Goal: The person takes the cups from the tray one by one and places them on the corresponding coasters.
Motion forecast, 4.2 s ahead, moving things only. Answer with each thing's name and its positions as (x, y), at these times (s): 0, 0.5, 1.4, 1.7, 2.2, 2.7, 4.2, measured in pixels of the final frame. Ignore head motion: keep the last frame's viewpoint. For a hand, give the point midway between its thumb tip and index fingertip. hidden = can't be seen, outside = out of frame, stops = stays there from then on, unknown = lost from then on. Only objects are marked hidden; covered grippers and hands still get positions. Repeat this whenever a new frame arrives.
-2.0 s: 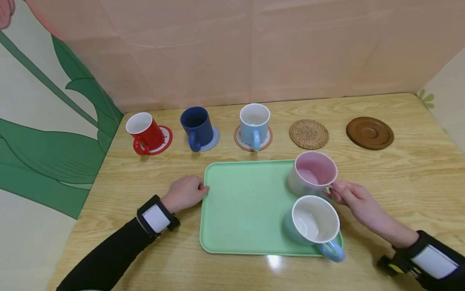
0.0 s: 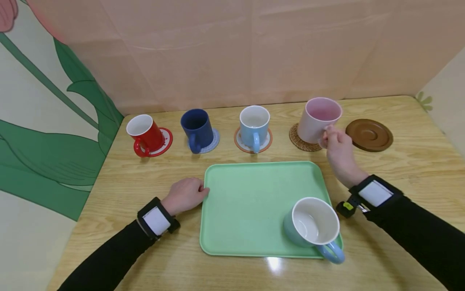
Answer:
right hand: (337, 133) (335, 133) (332, 133) (331, 135) (329, 136) (335, 136) (350, 240)

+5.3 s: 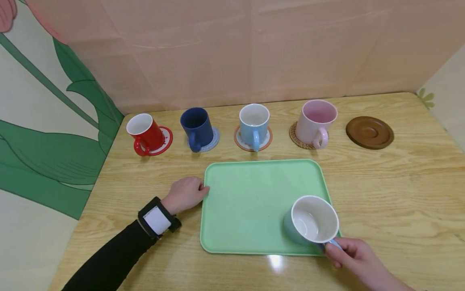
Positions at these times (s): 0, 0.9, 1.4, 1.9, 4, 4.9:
large light blue mug: (312, 222) (316, 216) (318, 212) (336, 189) (389, 116) (384, 118)

